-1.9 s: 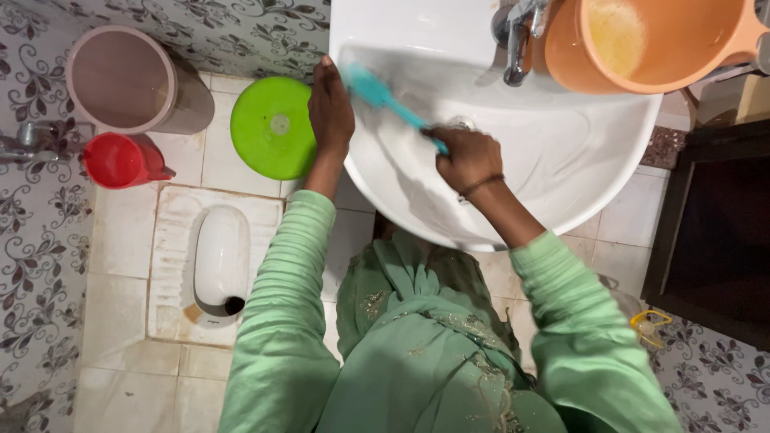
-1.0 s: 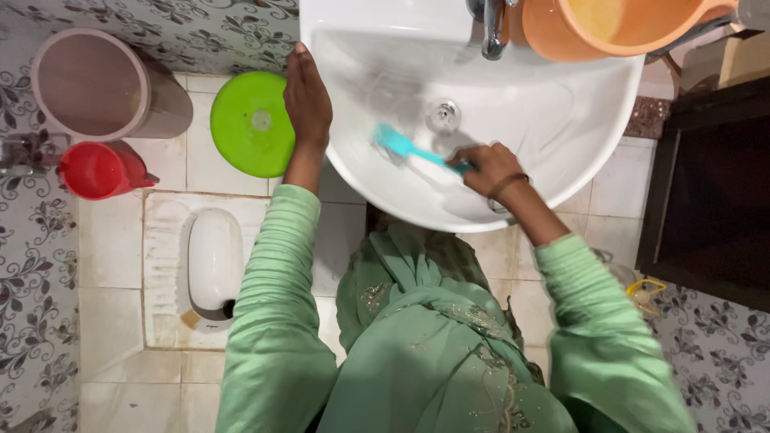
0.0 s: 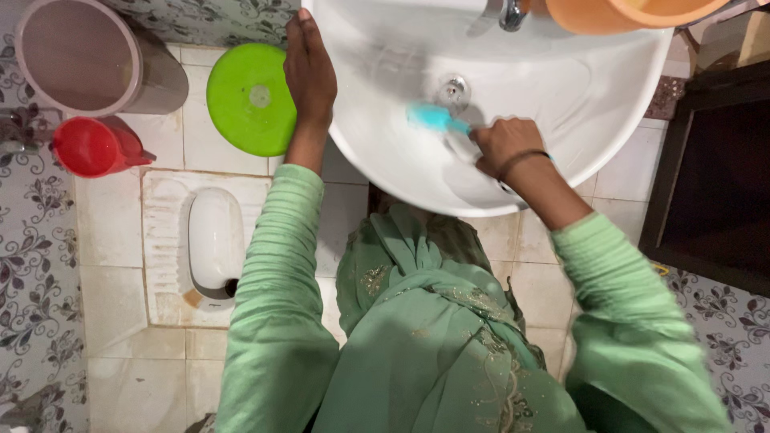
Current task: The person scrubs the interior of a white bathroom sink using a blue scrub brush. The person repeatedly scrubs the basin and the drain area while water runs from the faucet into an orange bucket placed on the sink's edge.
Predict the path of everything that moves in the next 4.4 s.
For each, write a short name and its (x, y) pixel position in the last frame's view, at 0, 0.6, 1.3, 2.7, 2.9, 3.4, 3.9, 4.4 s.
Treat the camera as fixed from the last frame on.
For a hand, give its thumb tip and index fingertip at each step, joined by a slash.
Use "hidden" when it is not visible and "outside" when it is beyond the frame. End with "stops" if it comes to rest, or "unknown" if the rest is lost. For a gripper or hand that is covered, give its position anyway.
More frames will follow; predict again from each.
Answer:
blue scrub brush: (460, 126) (475, 158) (561, 110) (583, 72) (472, 79) (458, 50) (420, 45) (413, 36)
left hand: (306, 18)/(311, 9) (306, 17)/(306, 9) (304, 15)/(310, 10) (295, 8)/(292, 9) (293, 10)/(296, 14) (292, 15)/(296, 15) (292, 15)/(295, 15) (295, 11)/(299, 8)
right hand: (488, 156)/(476, 143) (528, 169)/(507, 158) (564, 143)/(566, 140) (591, 103)/(593, 96) (493, 104)/(484, 89) (499, 84)/(478, 66) (470, 71)/(452, 58) (455, 67)/(445, 42)

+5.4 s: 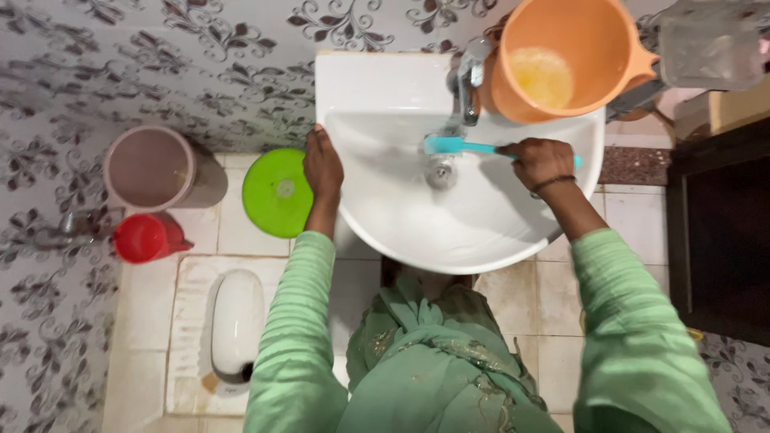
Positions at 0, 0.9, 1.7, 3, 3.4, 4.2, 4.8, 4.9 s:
blue scrub brush: (482, 148) (420, 149) (524, 151) (419, 166) (570, 157) (485, 182) (443, 221) (435, 226)
right hand: (517, 162)/(500, 150) (450, 164)/(439, 155) (559, 165)/(541, 152) (448, 176)/(437, 173) (584, 166)/(587, 165) (497, 203)/(493, 189) (472, 241)/(461, 228) (464, 249)/(456, 234)

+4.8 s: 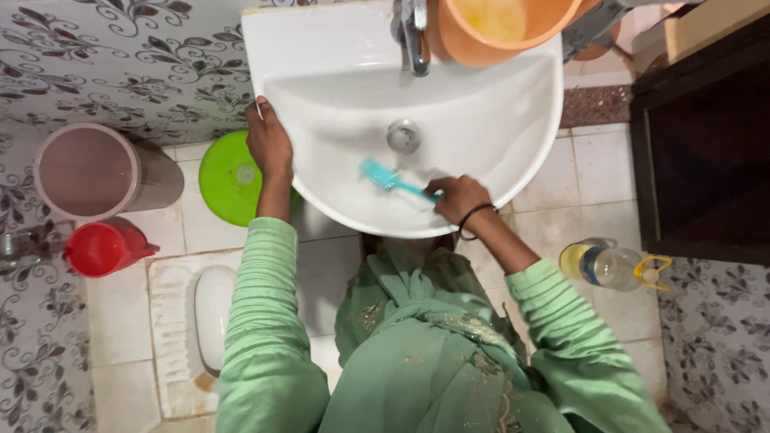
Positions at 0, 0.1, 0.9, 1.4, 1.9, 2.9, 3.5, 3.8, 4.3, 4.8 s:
blue scrub brush: (410, 189) (403, 194) (407, 168) (443, 199) (413, 178) (415, 167) (430, 179) (435, 188) (380, 184) (354, 164)
left hand: (261, 101)/(264, 103) (264, 106)/(264, 107) (418, 195)/(412, 177) (436, 220)/(430, 210) (412, 195)/(410, 194) (418, 184)/(412, 178) (427, 201)/(422, 197) (428, 204)/(427, 201) (388, 206)/(383, 202) (357, 181)/(355, 179)
right hand: (441, 205)/(429, 193) (434, 214)/(425, 200) (473, 185)/(467, 167) (490, 190)/(487, 174) (493, 183)/(487, 167) stops

